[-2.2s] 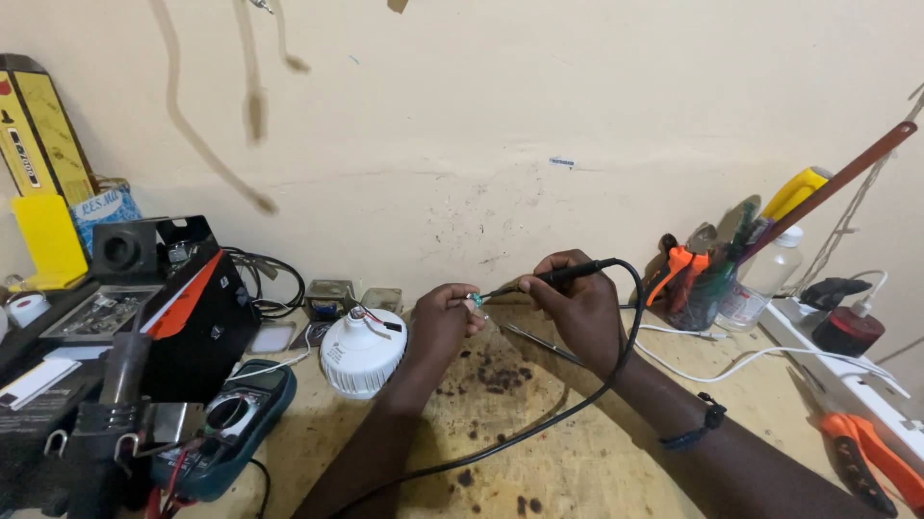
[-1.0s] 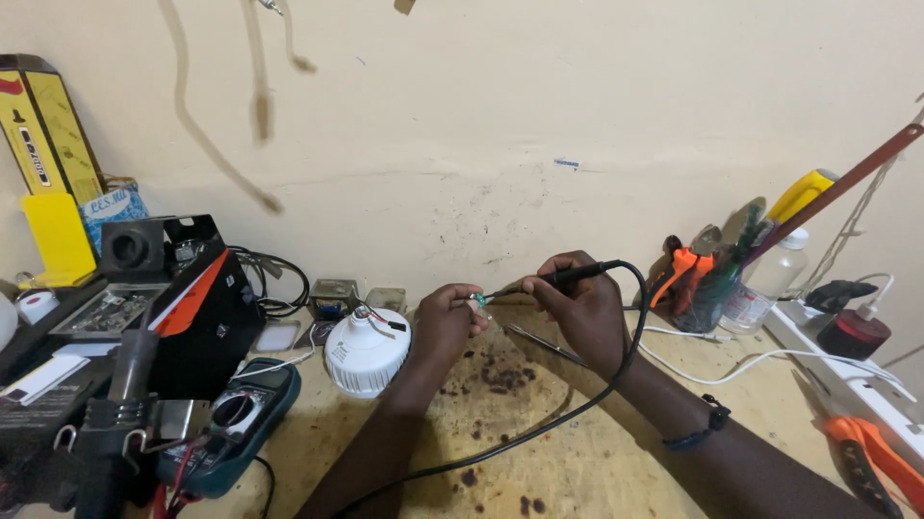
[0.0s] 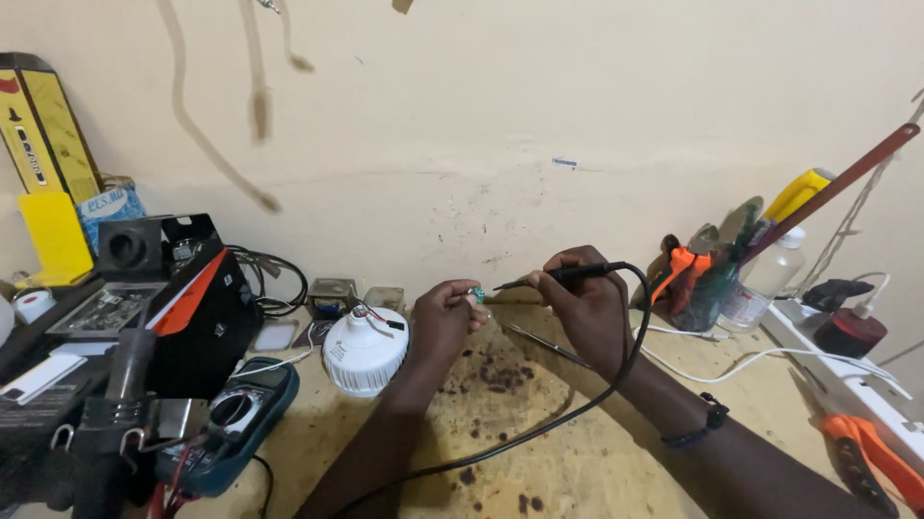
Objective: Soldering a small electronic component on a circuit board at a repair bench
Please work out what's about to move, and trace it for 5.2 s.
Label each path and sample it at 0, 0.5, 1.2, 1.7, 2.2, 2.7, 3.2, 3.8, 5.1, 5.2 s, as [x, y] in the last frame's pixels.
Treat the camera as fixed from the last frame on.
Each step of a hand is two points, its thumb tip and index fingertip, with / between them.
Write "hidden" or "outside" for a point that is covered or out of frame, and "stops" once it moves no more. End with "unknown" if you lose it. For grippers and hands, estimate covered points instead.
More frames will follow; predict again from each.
black soldering iron: [553, 275] [552, 281] [547, 283] [557, 278] [558, 281] [548, 290] [547, 291] [546, 293] [556, 268] [554, 268]
small green circuit board: [476, 294] [478, 294] [476, 295] [484, 291] [500, 286] [512, 289] [519, 287] [515, 290] [484, 293] [483, 298]
left hand: [468, 298]/[478, 286] [468, 298]/[478, 285] [471, 299]/[479, 286] [471, 295]/[483, 279] [488, 291]/[503, 272] [497, 291]/[508, 277] [512, 295]/[512, 279] [505, 294]/[513, 280] [471, 288]/[477, 287] [473, 290]/[478, 290]
right hand: [534, 271]/[550, 268] [532, 275]/[548, 271] [524, 276]/[541, 275] [537, 267]/[552, 267] [530, 276]/[545, 274] [519, 286]/[519, 283] [527, 281]/[520, 278] [526, 285]/[519, 279] [537, 270]/[547, 258] [536, 271]/[550, 260]

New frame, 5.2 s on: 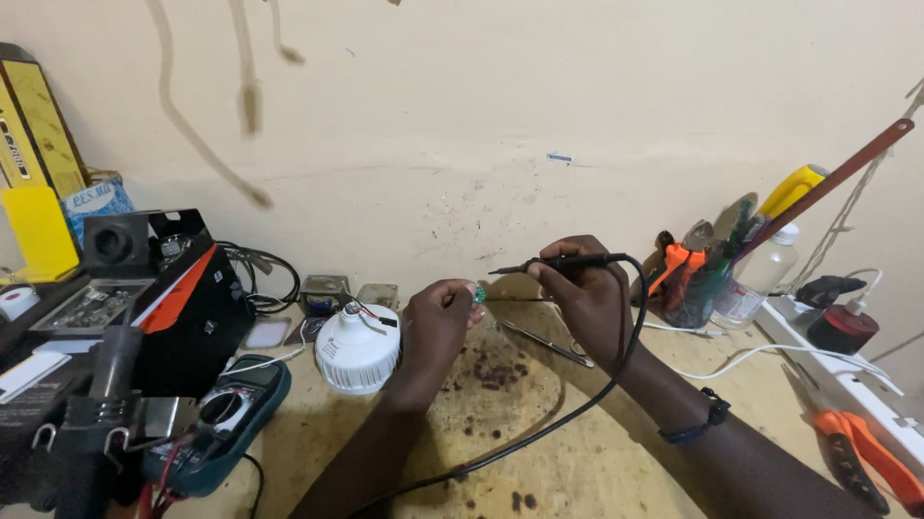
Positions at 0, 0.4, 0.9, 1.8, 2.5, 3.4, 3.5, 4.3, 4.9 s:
black soldering iron: [549, 264] [546, 277] [544, 281] stops
right hand: [531, 267]/[544, 256] [528, 275]/[541, 270] [525, 278]/[535, 272] [521, 287]/[527, 279] stops

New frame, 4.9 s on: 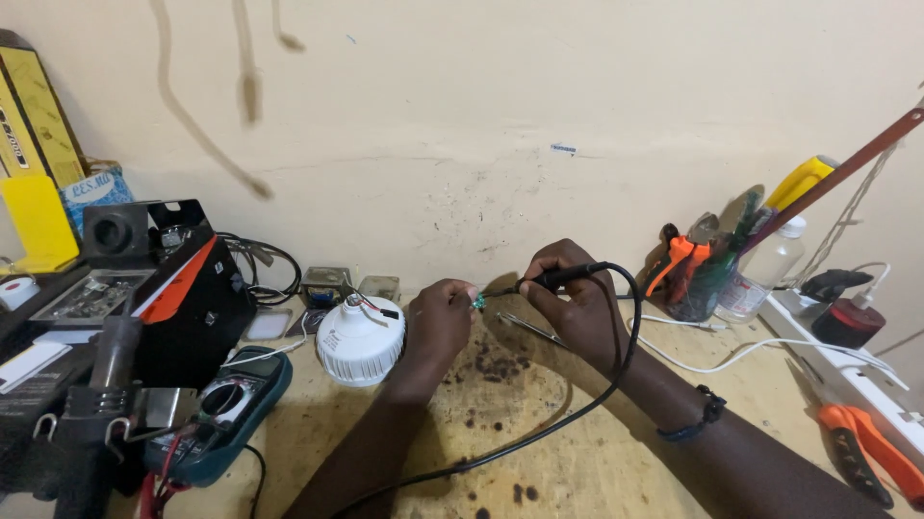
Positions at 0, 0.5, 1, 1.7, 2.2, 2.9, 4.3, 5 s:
black soldering iron: [543, 280] [542, 280] [542, 279] [544, 279] [546, 286] [545, 277] [549, 267] outside
right hand: [522, 283]/[528, 276] [522, 282]/[528, 277] [521, 283]/[526, 276] [521, 285]/[528, 277] [530, 290]/[529, 286] [525, 283]/[530, 277] [526, 264]/[538, 267] outside/[4, 169]

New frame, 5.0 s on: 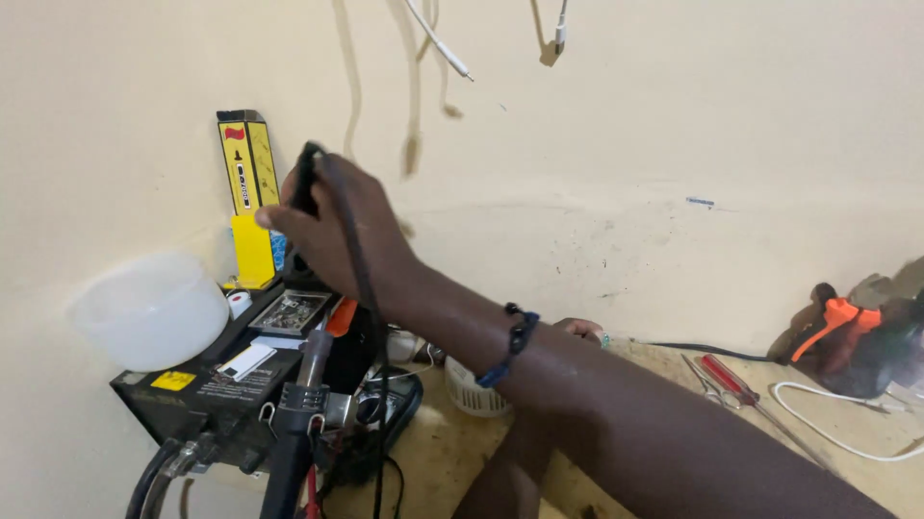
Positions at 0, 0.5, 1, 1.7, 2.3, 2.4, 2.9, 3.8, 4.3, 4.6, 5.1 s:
black soldering iron: [303, 190] [294, 257] stops
small green circuit board: [603, 340] [608, 338] [612, 335] [600, 324] [589, 315] [588, 313] [591, 311] [593, 311] stops
short thin wire: hidden hidden hidden [573, 263] [599, 330] [600, 328] [606, 323] stops
left hand: [592, 324]/[593, 320] [589, 335]/[589, 330] [607, 331]/[605, 326] [587, 318]/[574, 311] [580, 315]/[580, 312] [581, 315]/[581, 314] [586, 311]/[584, 306] [588, 315]/[591, 306] stops
right hand: [257, 212]/[284, 206] [296, 273]/[284, 250] [396, 282]/[396, 282] [591, 256]/[603, 265] [619, 343]/[604, 327] [619, 339]/[604, 331] [611, 333]/[604, 322] [613, 333]/[605, 330] stops

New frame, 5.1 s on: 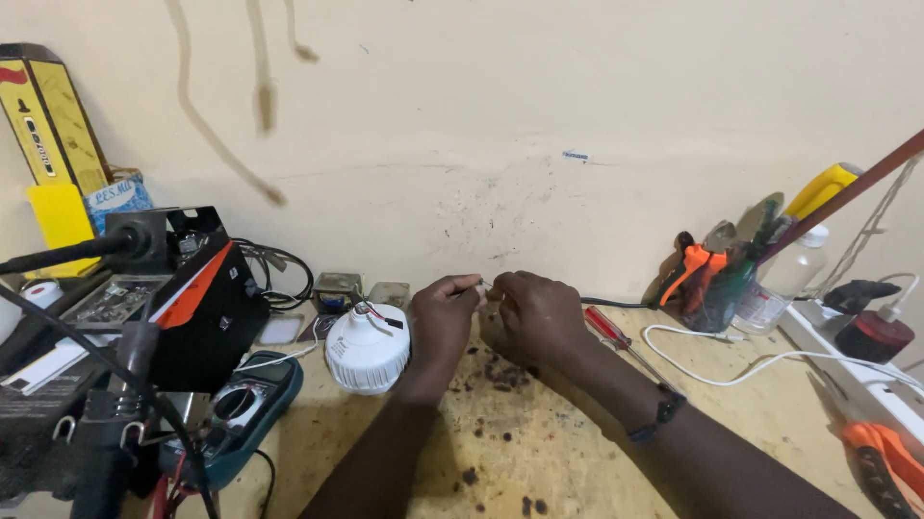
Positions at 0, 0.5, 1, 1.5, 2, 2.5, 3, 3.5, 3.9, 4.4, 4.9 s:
short thin wire: [488, 287] [495, 275] [499, 278] [501, 269] [501, 273] [501, 274] [501, 269] [502, 279] stops
left hand: [474, 286]/[478, 273] [479, 279]/[478, 265] [482, 283]/[481, 268] [481, 281]/[480, 267] [481, 286]/[486, 272] [481, 286]/[487, 273] [481, 287]/[487, 274] [485, 289]/[488, 275] [488, 290]/[486, 275] [489, 287]/[482, 269] [496, 288]/[486, 268]
right hand: [505, 299]/[499, 297] [525, 278]/[505, 277] [508, 283]/[490, 284] [516, 274]/[513, 271] [519, 271]/[512, 272] [517, 273]/[511, 273] [516, 272]/[503, 274] [513, 288]/[511, 275] [511, 282]/[503, 277] [512, 282]/[497, 275] [508, 282]/[494, 277]

